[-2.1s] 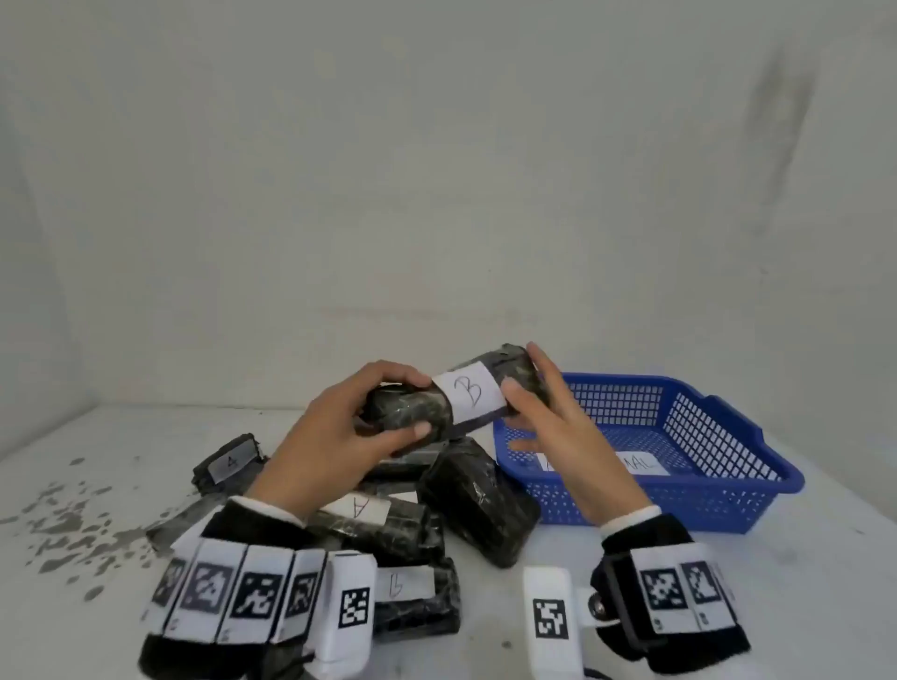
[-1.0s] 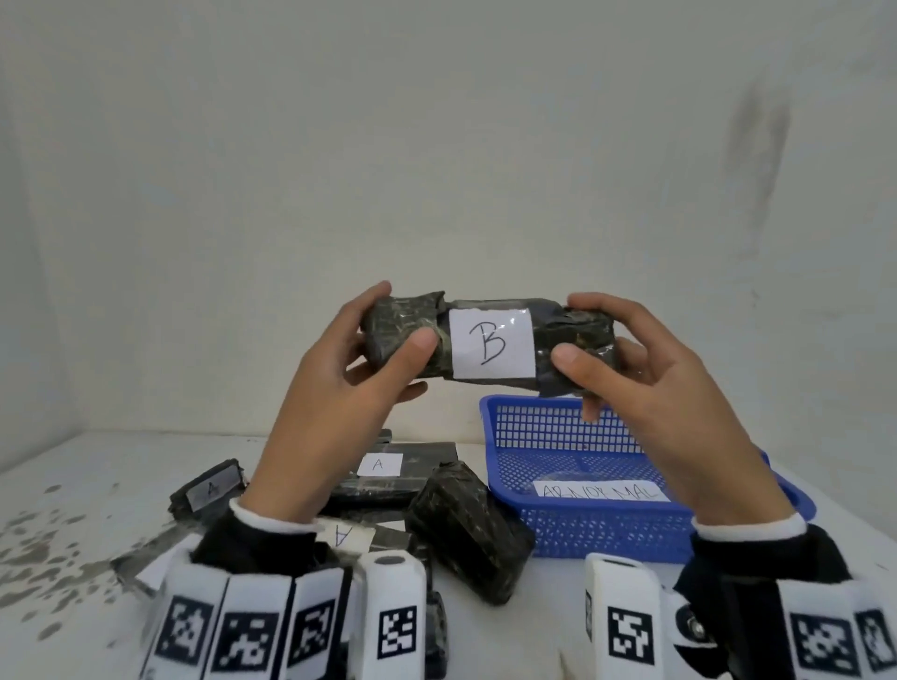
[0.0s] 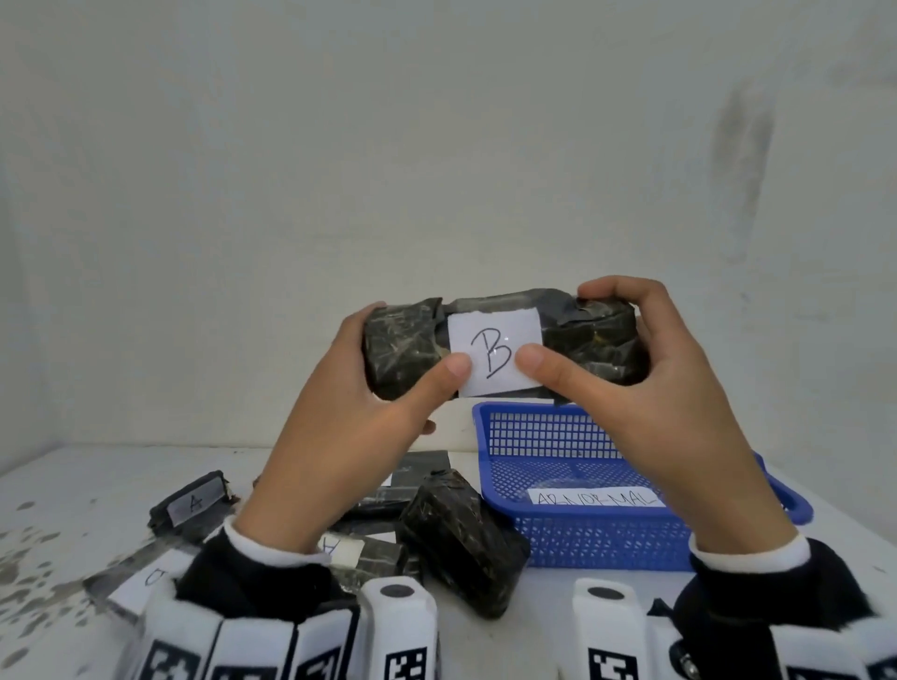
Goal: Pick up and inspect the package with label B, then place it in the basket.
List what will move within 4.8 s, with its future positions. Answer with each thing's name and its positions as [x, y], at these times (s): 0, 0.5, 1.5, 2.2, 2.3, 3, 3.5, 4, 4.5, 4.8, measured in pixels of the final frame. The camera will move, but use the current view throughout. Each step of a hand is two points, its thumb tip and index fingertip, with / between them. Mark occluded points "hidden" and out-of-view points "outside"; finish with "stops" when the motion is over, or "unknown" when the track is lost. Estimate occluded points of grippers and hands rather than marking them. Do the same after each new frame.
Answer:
long black wrapped package with white label B: [502, 345] [496, 345] [506, 342] [468, 333] [470, 335] [486, 345] [477, 342] [478, 331] [478, 347] [487, 351]
left hand: [486, 350]/[424, 307] [466, 329]/[403, 282] [478, 348]/[411, 272] [397, 308]/[375, 294] [399, 305]/[383, 296] [426, 310]/[414, 329] [445, 299]/[393, 313] [436, 347]/[413, 299] [423, 313]/[416, 311] [461, 372]/[418, 312]
right hand: [541, 370]/[577, 289] [571, 337]/[579, 291] [536, 358]/[589, 292] [585, 302]/[546, 301] [585, 304]/[546, 310] [567, 316]/[551, 325] [518, 353]/[538, 320] [554, 330]/[562, 266] [572, 314]/[571, 319] [540, 354]/[563, 307]

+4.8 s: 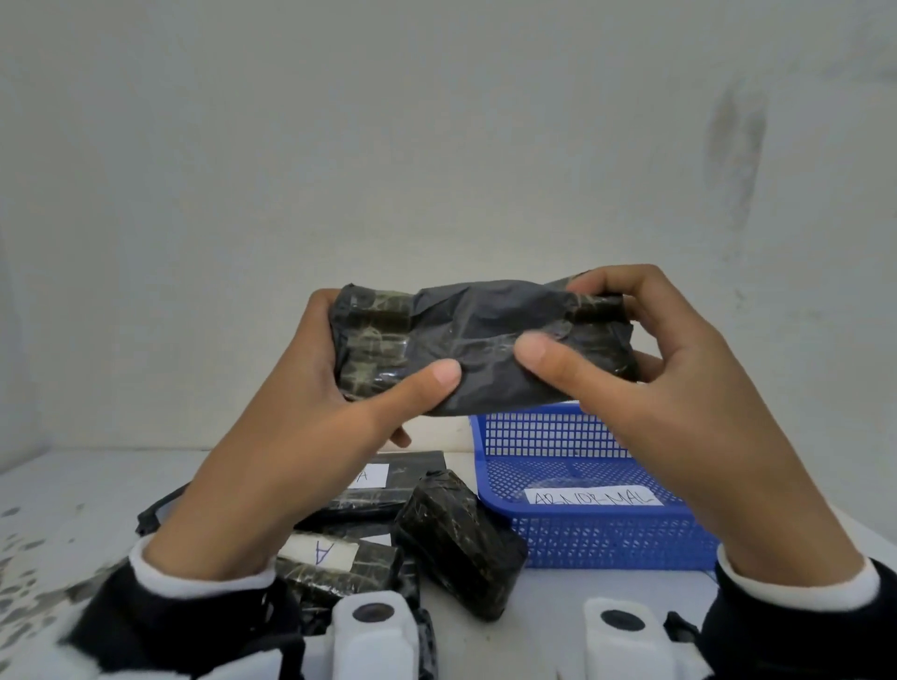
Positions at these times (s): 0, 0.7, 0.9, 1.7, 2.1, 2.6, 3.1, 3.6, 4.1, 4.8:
left hand: [456, 367]/[412, 308] [458, 323]/[411, 320] [399, 281]/[401, 293] [394, 295]/[412, 302] [451, 337]/[404, 306] [443, 320]/[410, 310] [456, 327]/[385, 255] [441, 309]/[387, 251] [480, 354]/[381, 251] [443, 296]/[390, 280]
right hand: [538, 348]/[560, 301] [518, 336]/[579, 305] [569, 285]/[595, 271] [578, 297]/[546, 318] [527, 347]/[540, 328] [531, 334]/[544, 318] [589, 319]/[569, 262] [567, 303]/[564, 293] [509, 373]/[554, 282] [592, 286]/[568, 274]

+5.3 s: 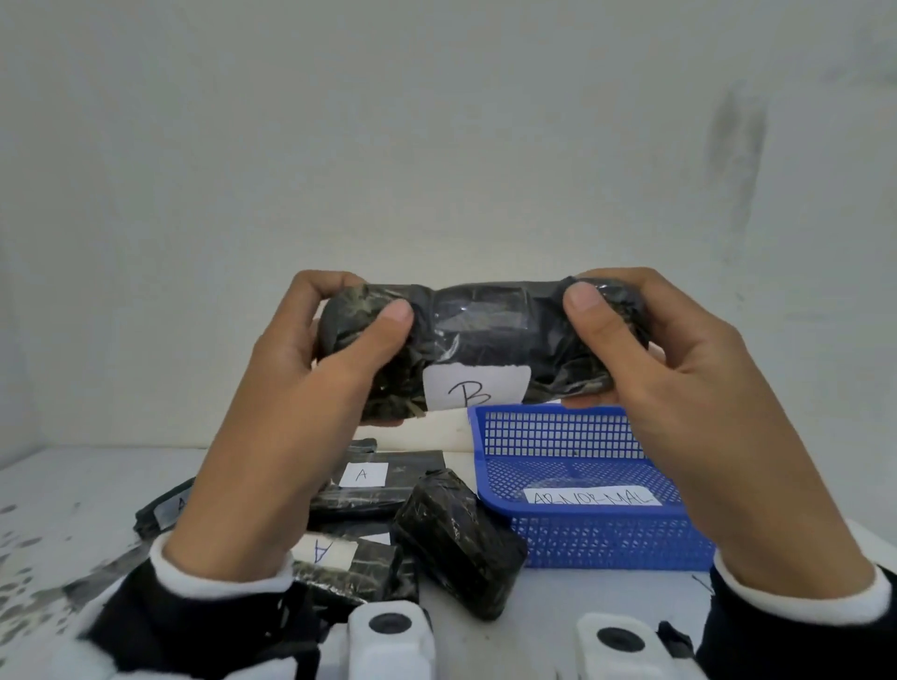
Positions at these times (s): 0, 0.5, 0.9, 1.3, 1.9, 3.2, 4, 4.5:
long black wrapped package with white label B: [482, 345] [493, 352] [483, 342] [509, 361] [508, 352] [503, 354] [486, 383] [491, 368]
left hand: [408, 312]/[396, 309] [478, 317]/[425, 309] [490, 350]/[429, 268] [516, 399]/[502, 295] [492, 338]/[491, 308] [498, 348]/[489, 292] [479, 314]/[465, 251] [488, 303]/[460, 282]
right hand: [572, 287]/[551, 300] [515, 331]/[560, 324] [538, 327]/[539, 328] [534, 329]/[494, 316] [513, 341]/[501, 338] [511, 343]/[498, 323] [514, 325]/[485, 321] [532, 317]/[487, 347]

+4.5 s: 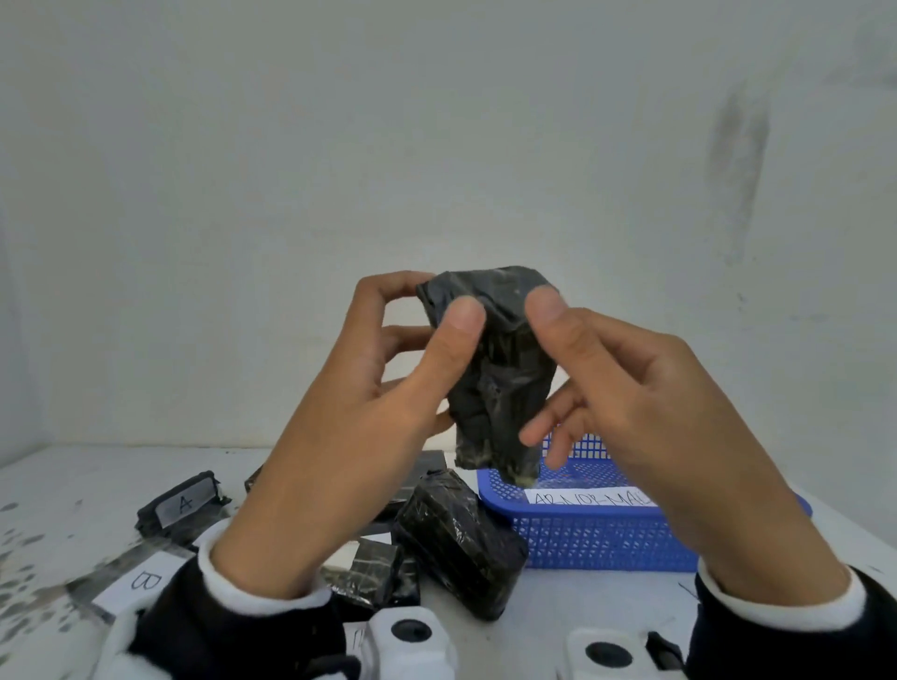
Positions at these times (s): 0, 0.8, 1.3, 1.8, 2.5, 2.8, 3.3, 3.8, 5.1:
long black wrapped package with white label B: [495, 367] [488, 363] [476, 333] [482, 358] [487, 377] [488, 370] [478, 376] [487, 356] [497, 327]
left hand: [492, 303]/[464, 282] [445, 315]/[452, 357] [447, 339]/[445, 285] [468, 338]/[461, 296] [486, 343]/[462, 316] [484, 353]/[469, 305] [479, 302]/[484, 304] [496, 301]/[488, 314] [428, 310]/[372, 254]
right hand: [536, 317]/[490, 347] [485, 380]/[516, 370] [490, 386]/[505, 362] [506, 360]/[496, 300] [520, 345]/[522, 304] [532, 329]/[520, 279] [521, 339]/[508, 311] [515, 347]/[491, 336] [587, 305]/[592, 241]

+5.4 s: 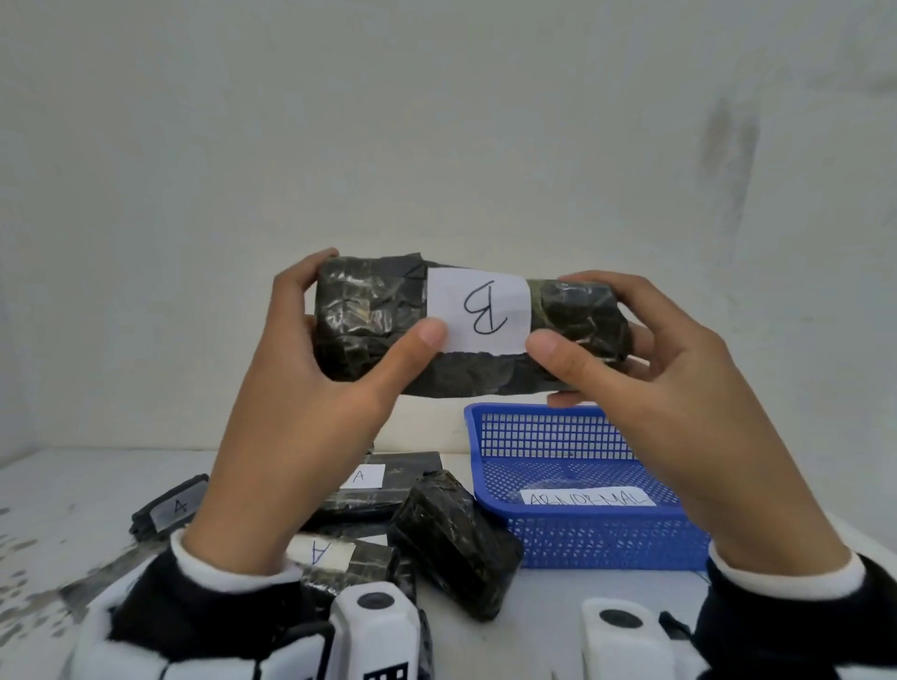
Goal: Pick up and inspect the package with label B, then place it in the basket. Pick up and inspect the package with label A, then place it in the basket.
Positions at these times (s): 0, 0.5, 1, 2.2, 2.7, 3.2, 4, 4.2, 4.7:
long black wrapped package with white label B: [469, 325] [573, 351] [688, 477] [661, 511] stops
black wrapped package with yellow label A: [455, 544] [455, 544] [455, 544] [472, 555] [454, 538] [429, 491] [470, 372] [492, 360] [505, 341]
left hand: [444, 328]/[352, 239] [505, 385]/[435, 290] [511, 504]/[502, 467] [501, 511]/[510, 486] [426, 552]/[443, 453] [421, 531]/[402, 457] [434, 368]/[410, 315] [469, 379]/[432, 280] [505, 386]/[438, 256]
right hand: [548, 351]/[549, 293] [628, 331]/[638, 278] [716, 454]/[720, 433] [707, 490]/[712, 480] [667, 462]/[655, 458] [547, 457]/[515, 476] [575, 353]/[540, 296] [572, 383]/[550, 301] [564, 395]/[560, 274]

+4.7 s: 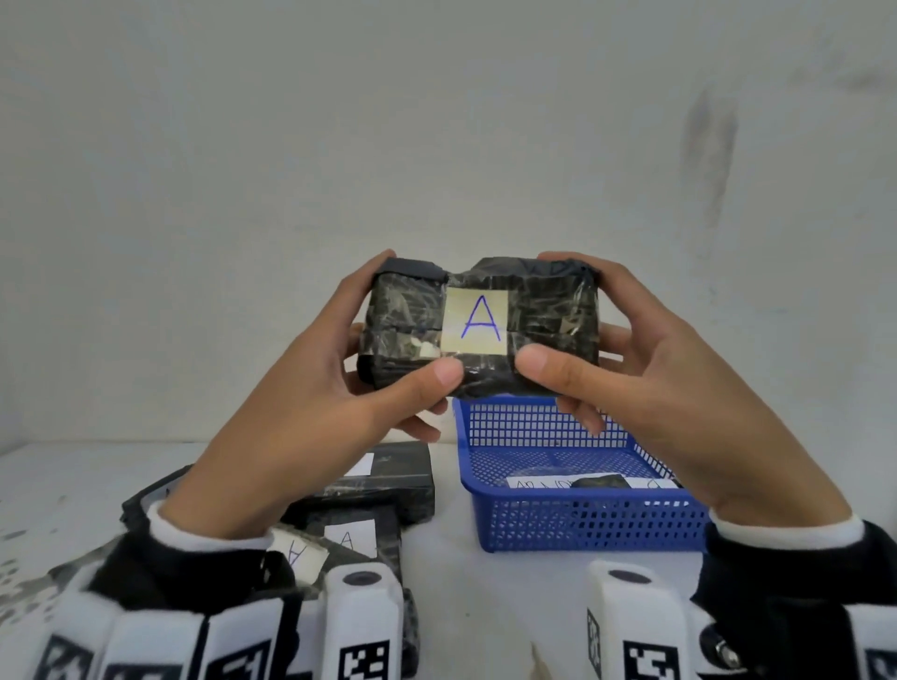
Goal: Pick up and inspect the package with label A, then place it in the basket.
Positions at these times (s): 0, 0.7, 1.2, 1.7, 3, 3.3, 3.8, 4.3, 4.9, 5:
black wrapped package with yellow label A: [482, 327] [494, 317] [501, 336] [484, 329] [491, 315] [488, 324] [510, 332] [487, 321] [479, 331] [481, 332]
left hand: [477, 366]/[416, 244] [454, 327]/[428, 239] [431, 298]/[446, 273] [467, 325]/[443, 259] [482, 356]/[412, 203] [453, 314]/[432, 236] [480, 324]/[450, 280] [452, 298]/[429, 291] [429, 278]/[424, 286] [424, 289]/[424, 289]
right hand: [531, 372]/[532, 260] [544, 307]/[544, 231] [583, 275]/[553, 281] [522, 357]/[532, 274] [537, 357]/[551, 224] [575, 322]/[539, 262] [504, 336]/[549, 279] [561, 277]/[558, 201] [555, 278]/[529, 297] [552, 280]/[531, 300]

